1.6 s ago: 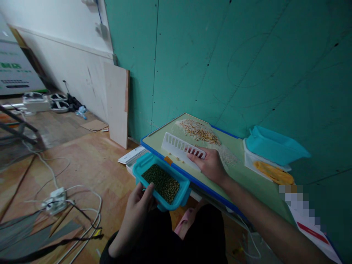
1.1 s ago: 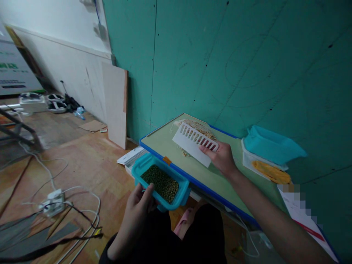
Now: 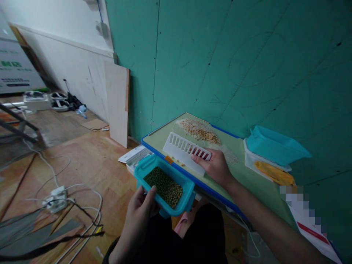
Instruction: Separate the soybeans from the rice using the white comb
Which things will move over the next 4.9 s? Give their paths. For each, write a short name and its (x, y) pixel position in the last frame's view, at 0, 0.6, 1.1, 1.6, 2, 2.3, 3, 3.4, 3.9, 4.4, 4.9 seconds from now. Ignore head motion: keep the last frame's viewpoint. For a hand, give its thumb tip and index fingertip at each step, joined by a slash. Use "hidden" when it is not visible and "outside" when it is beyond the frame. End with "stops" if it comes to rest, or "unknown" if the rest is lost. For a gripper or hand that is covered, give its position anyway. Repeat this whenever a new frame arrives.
white slotted comb: (186, 154) (205, 144) (204, 144) (201, 146) (204, 148) (206, 151) (202, 148) (200, 147) (194, 147) (190, 148) (187, 159)
left hand: (159, 187)/(157, 190) (163, 188)/(162, 190) (162, 189)/(161, 196) (163, 190)/(163, 190) (163, 189)/(163, 191) (162, 190)/(163, 191) (163, 189)/(163, 191) (163, 189)/(164, 189) (160, 187)/(159, 188) (157, 182)/(157, 183) (160, 182)/(158, 183)
right hand: (191, 156)/(190, 156) (210, 146)/(211, 146) (209, 147)/(211, 147) (206, 148)/(206, 145) (210, 150)/(210, 149) (211, 153)/(211, 152) (207, 149)/(208, 149) (204, 148)/(205, 149) (199, 148)/(200, 150) (194, 149)/(194, 148) (195, 163)/(191, 161)

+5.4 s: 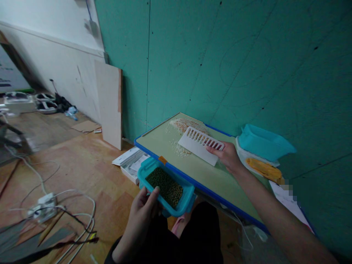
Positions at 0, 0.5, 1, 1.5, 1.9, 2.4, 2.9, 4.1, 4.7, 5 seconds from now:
white slotted comb: (200, 145) (203, 146) (201, 146) (201, 148) (196, 149) (193, 151) (190, 156) (202, 144) stops
right hand: (205, 147)/(206, 146) (208, 147)/(209, 147) (206, 148)/(207, 148) (206, 150)/(207, 149) (201, 150)/(201, 148) (199, 155)/(198, 152) (196, 160)/(194, 157) (206, 146)/(209, 147) stops

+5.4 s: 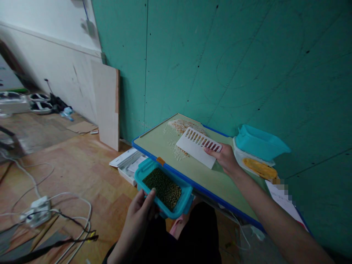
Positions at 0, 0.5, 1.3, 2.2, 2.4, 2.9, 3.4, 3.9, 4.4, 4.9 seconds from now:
white slotted comb: (198, 147) (197, 148) (193, 151) (191, 155) (190, 156) (189, 161) (185, 167) (181, 173) (168, 175) (204, 133)
left hand: (156, 190)/(157, 191) (155, 190)/(156, 192) (156, 190)/(156, 194) (158, 194)/(156, 195) (158, 194)/(157, 197) (159, 192)/(157, 195) (159, 192)/(156, 198) (158, 193)/(158, 195) (159, 197)/(156, 192) (164, 198)/(159, 196)
right hand: (203, 149)/(204, 146) (202, 151)/(202, 147) (200, 152)/(199, 150) (197, 158)/(195, 154) (197, 159)/(195, 156) (195, 166)/(193, 162) (191, 176)/(185, 169) (189, 179)/(180, 173) (187, 190)/(173, 177) (211, 133)/(210, 133)

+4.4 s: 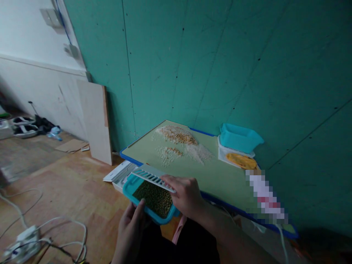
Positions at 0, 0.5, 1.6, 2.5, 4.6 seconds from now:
white slotted comb: (153, 178) (186, 135) (183, 143) (177, 146) (174, 148)
right hand: (172, 190)/(158, 179) (192, 135)/(192, 135) (189, 140)/(189, 139) (184, 142)/(183, 142) (180, 143)/(181, 143)

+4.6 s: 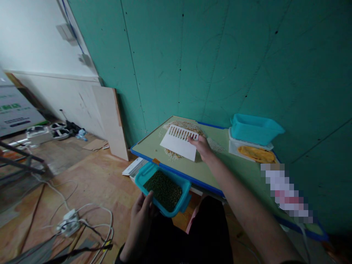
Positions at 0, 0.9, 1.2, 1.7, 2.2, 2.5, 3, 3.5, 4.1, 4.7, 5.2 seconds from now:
white slotted comb: (180, 142) (177, 145) (176, 146) (176, 146) (180, 146) (195, 141) (203, 160) (202, 165) (200, 161) (190, 159) (192, 164)
teal container with beans: hidden (167, 193) (173, 196) (171, 196) (172, 196) (175, 197) (170, 194) stops
right hand: (186, 138)/(187, 138) (184, 141)/(185, 140) (183, 141)/(184, 141) (183, 142)/(183, 142) (187, 141)/(188, 140) (203, 138)/(203, 137) (212, 158)/(212, 156) (212, 164)/(211, 162) (208, 160)/(208, 161) (199, 160)/(199, 161) (200, 165)/(202, 170)

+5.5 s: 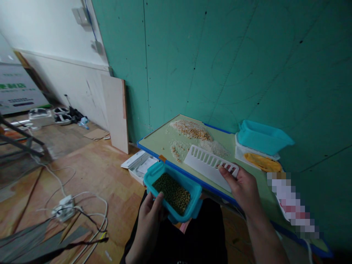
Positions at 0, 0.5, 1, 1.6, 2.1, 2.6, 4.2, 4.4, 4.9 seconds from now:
white slotted comb: (211, 166) (201, 166) (206, 164) (198, 162) (195, 162) (190, 164) (186, 172) (195, 171) (213, 151)
teal container with beans: (173, 191) (170, 191) (171, 191) (171, 191) (170, 190) (168, 189) (162, 188) (165, 191) (170, 191)
left hand: (164, 192)/(164, 192) (162, 192)/(162, 195) (162, 191)/(161, 196) (162, 191)/(162, 194) (161, 191)/(161, 194) (160, 189)/(157, 197) (153, 188)/(152, 190) (155, 190)/(155, 191) (162, 192)/(162, 191)
right hand: (219, 167)/(219, 170) (211, 168)/(211, 171) (215, 164)/(215, 164) (207, 163)/(206, 162) (204, 163)/(203, 163) (200, 164)/(199, 167) (203, 184)/(192, 178) (211, 182)/(201, 176) (219, 156)/(218, 157)

